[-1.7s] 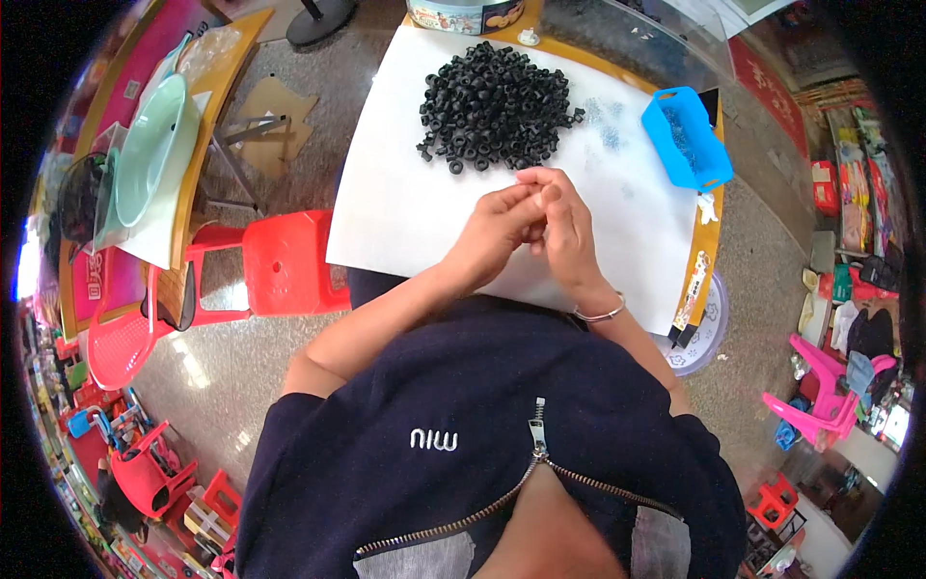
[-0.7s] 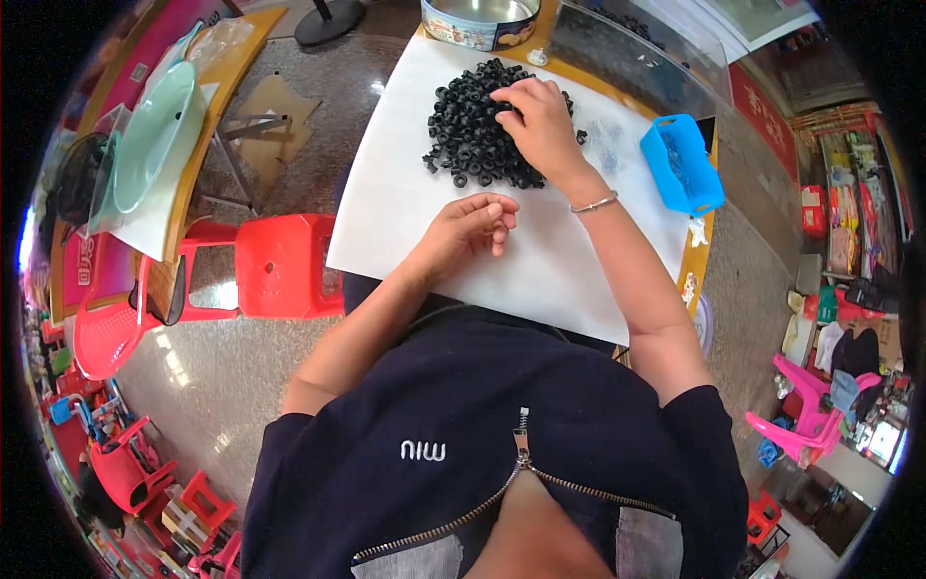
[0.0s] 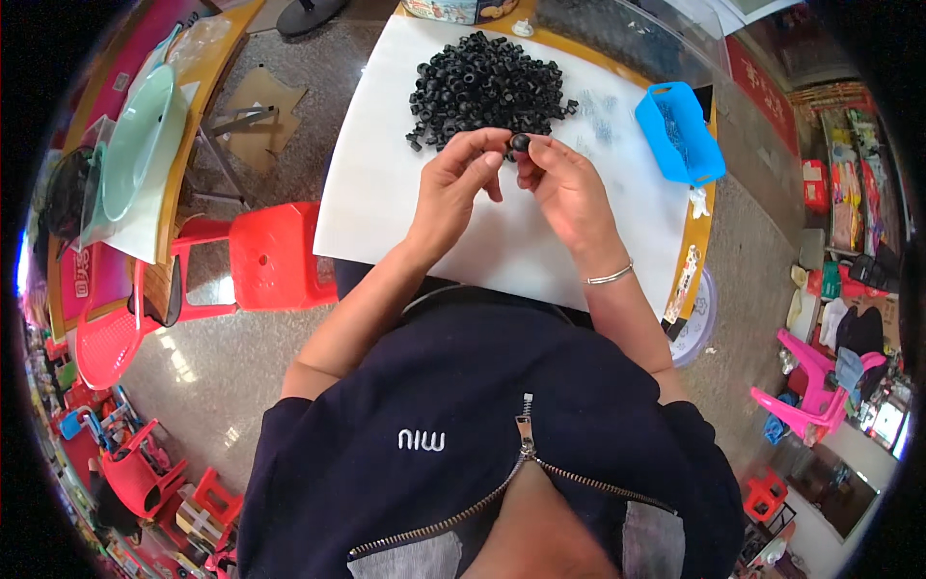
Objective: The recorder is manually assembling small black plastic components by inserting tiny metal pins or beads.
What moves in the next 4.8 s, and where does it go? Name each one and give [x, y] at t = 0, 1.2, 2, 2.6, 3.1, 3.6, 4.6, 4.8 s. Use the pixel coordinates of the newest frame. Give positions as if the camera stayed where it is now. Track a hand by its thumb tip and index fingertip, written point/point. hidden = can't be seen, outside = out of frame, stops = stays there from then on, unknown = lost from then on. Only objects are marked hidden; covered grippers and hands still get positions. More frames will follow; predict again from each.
black plastic cap: [519, 142] [528, 195] [530, 196] [529, 194] [536, 199] [537, 200] [526, 181] [525, 181]
left hand: [497, 156]/[505, 137] [520, 188]/[535, 187] [523, 190]/[539, 188] [520, 187]/[535, 187] [529, 192]/[543, 188] [527, 197]/[543, 194] [514, 177]/[530, 173] [513, 177]/[529, 173]
right hand: [538, 145]/[522, 142] [618, 192]/[626, 183] [622, 185]/[620, 176] [601, 194]/[603, 183] [548, 202]/[550, 194] [554, 190]/[555, 186] [549, 179]/[541, 171] [546, 184]/[538, 172]

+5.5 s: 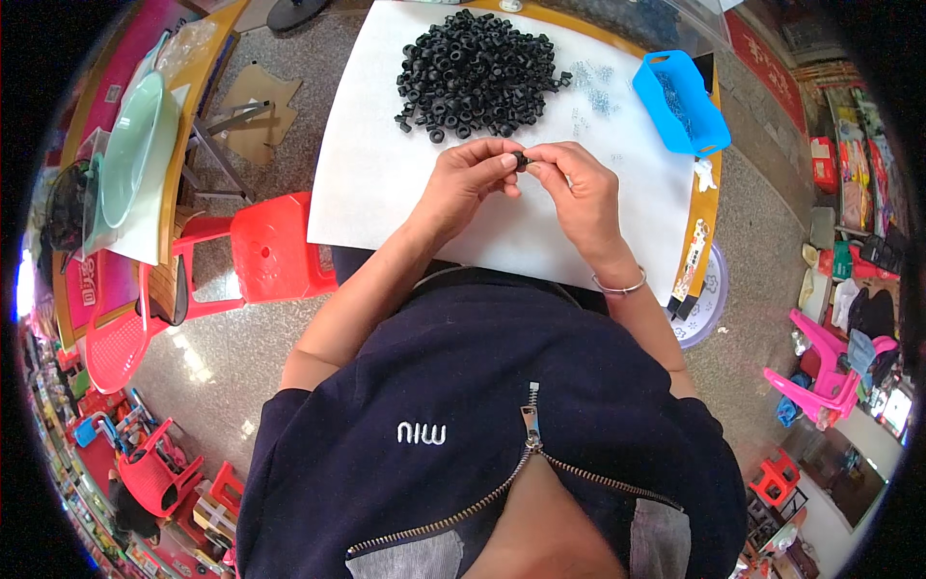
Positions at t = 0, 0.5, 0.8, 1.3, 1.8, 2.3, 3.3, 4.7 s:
left hand: [511, 157]/[520, 151] [514, 160]/[525, 152] [515, 155]/[525, 149] [526, 173]/[533, 174] [531, 162]/[538, 187] [513, 138]/[531, 153] [504, 143]/[526, 149] [498, 141]/[517, 138]
right hand: [537, 166]/[533, 154] [541, 169]/[534, 153] [535, 166]/[529, 148] [534, 184]/[526, 167] [532, 149]/[510, 150] [532, 160]/[520, 145] [520, 77]/[517, 64] [528, 140]/[521, 127]

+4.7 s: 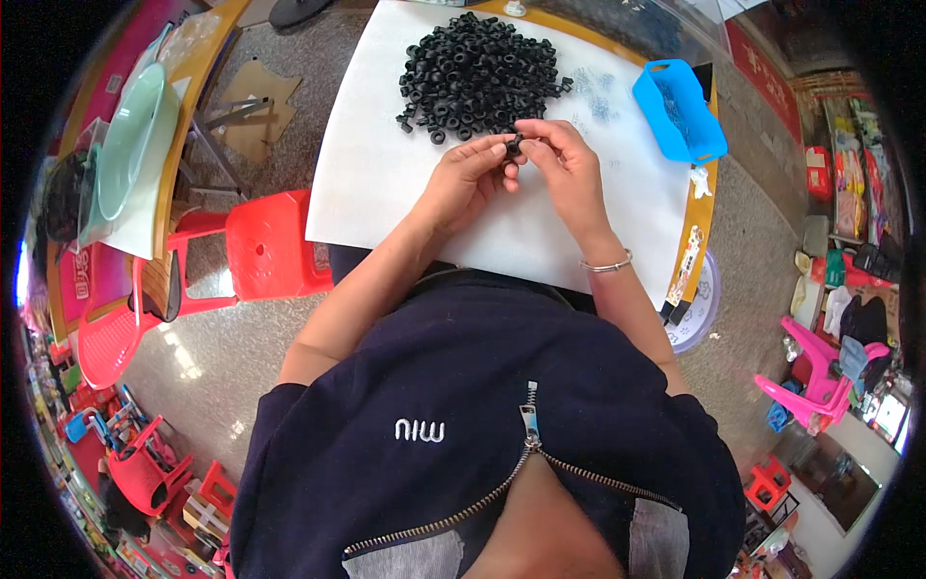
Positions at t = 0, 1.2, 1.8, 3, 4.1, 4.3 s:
small black plastic insert: [518, 138] [539, 152] [539, 152] [538, 151] [528, 158] [527, 159]
right hand: [529, 144]/[523, 131] [621, 174]/[622, 164] [549, 165]/[549, 156] [536, 159]/[547, 149] [537, 163]/[531, 149] [536, 165]/[531, 152]

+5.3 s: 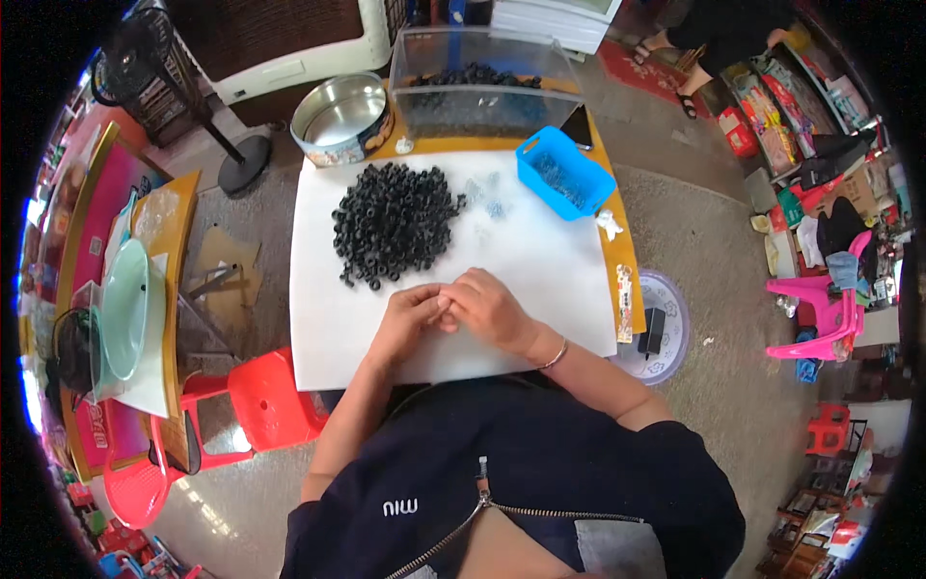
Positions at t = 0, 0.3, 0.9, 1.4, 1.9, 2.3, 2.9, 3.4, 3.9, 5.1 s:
left hand: [445, 296]/[456, 294] [435, 279]/[453, 280] [428, 269]/[454, 283] [417, 267]/[451, 268] [421, 270]/[450, 267] [424, 275]/[444, 277] [432, 283]/[448, 277] [437, 285]/[450, 278] [447, 291]/[459, 287] [421, 278]/[436, 266]
right hand: [453, 307]/[449, 296] [453, 280]/[447, 271] [444, 287]/[437, 280] [467, 75]/[468, 63] [422, 203]/[420, 195] [445, 285]/[441, 272] [515, 219]/[518, 213] [452, 281]/[446, 273] [451, 290]/[467, 289] [452, 265]/[446, 261]

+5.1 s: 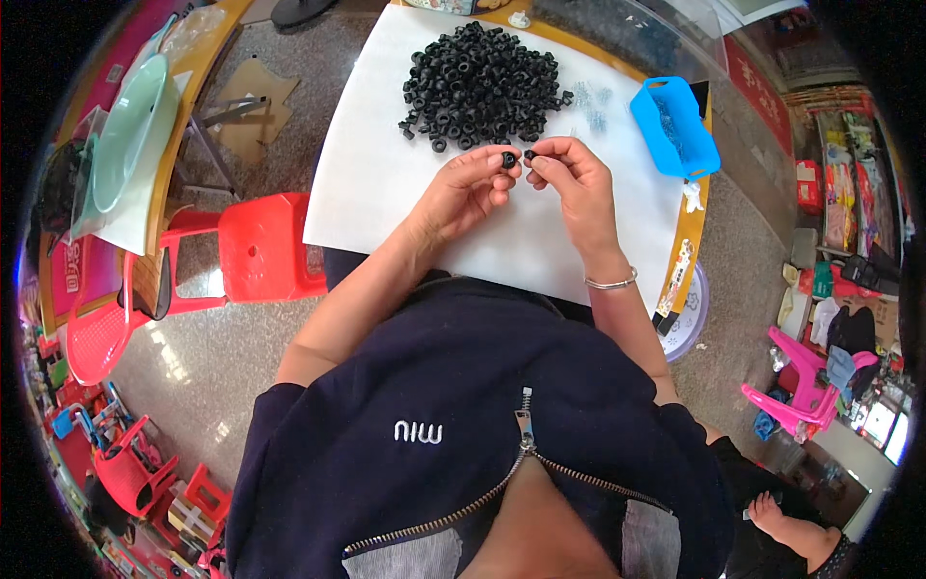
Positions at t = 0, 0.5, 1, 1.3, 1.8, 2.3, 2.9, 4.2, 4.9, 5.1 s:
black plastic cap: [508, 159] [515, 163] [516, 166] [519, 175] [530, 183] hidden hidden [529, 170] [540, 173] hidden
small black plastic insert: [530, 155] [527, 163] [522, 169] hidden hidden hidden hidden hidden [549, 176] hidden
left hand: [498, 157]/[516, 152] [502, 160]/[520, 156] [504, 163]/[522, 161] [509, 165]/[524, 163] [521, 180]/[534, 175] [530, 185]/[541, 194] [513, 172]/[525, 191] [512, 161]/[534, 166] [534, 177]/[542, 172] [543, 188]/[548, 187]
right hand: [541, 158]/[534, 151] [534, 169]/[528, 157] [535, 172]/[525, 159] [541, 176]/[526, 165] [542, 193]/[536, 176] [535, 193]/[531, 184] [511, 156]/[498, 159] [537, 178]/[530, 160] [558, 183]/[557, 169] [546, 191]/[541, 177]

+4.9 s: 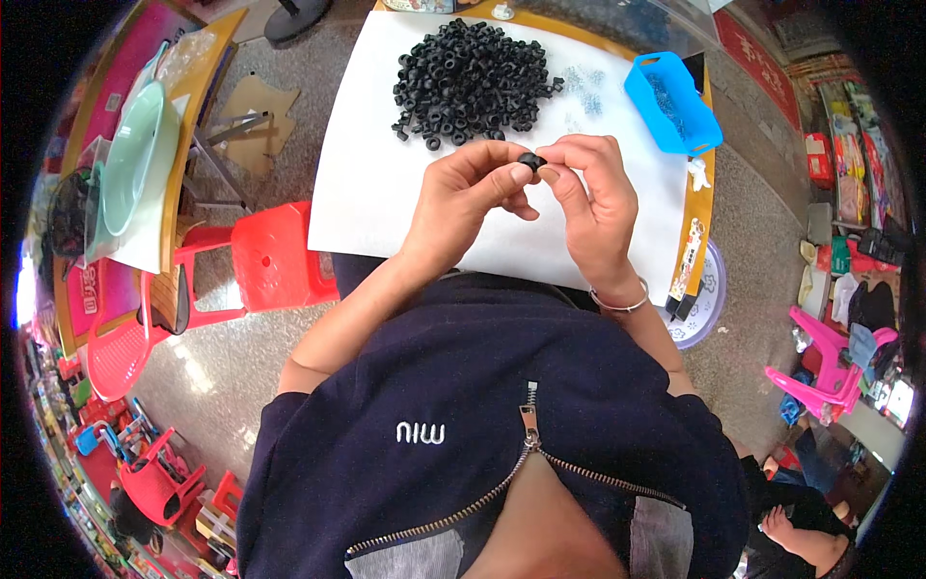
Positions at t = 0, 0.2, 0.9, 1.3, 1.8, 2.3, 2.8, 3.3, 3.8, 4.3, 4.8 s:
black plastic cap: hidden hidden hidden hidden hidden hidden [502, 133] [517, 144] [511, 151] stops
left hand: [524, 165]/[533, 159] [533, 175]/[541, 174] [558, 191]/[564, 202] [546, 197]/[552, 206] [512, 151]/[534, 173] [446, 137]/[481, 142] [456, 141]/[484, 142] [506, 150]/[514, 141] [509, 161]/[519, 159] [496, 152]/[512, 148] [499, 151]/[514, 147]
right hand: [550, 169]/[546, 155] [538, 178]/[531, 164] [570, 149]/[529, 156] [547, 159]/[522, 187] [527, 168]/[522, 150] [575, 19]/[576, 10] [508, 140]/[510, 127] [523, 158]/[521, 137] [530, 180]/[527, 156] [584, 132]/[588, 121] [533, 163]/[534, 162]

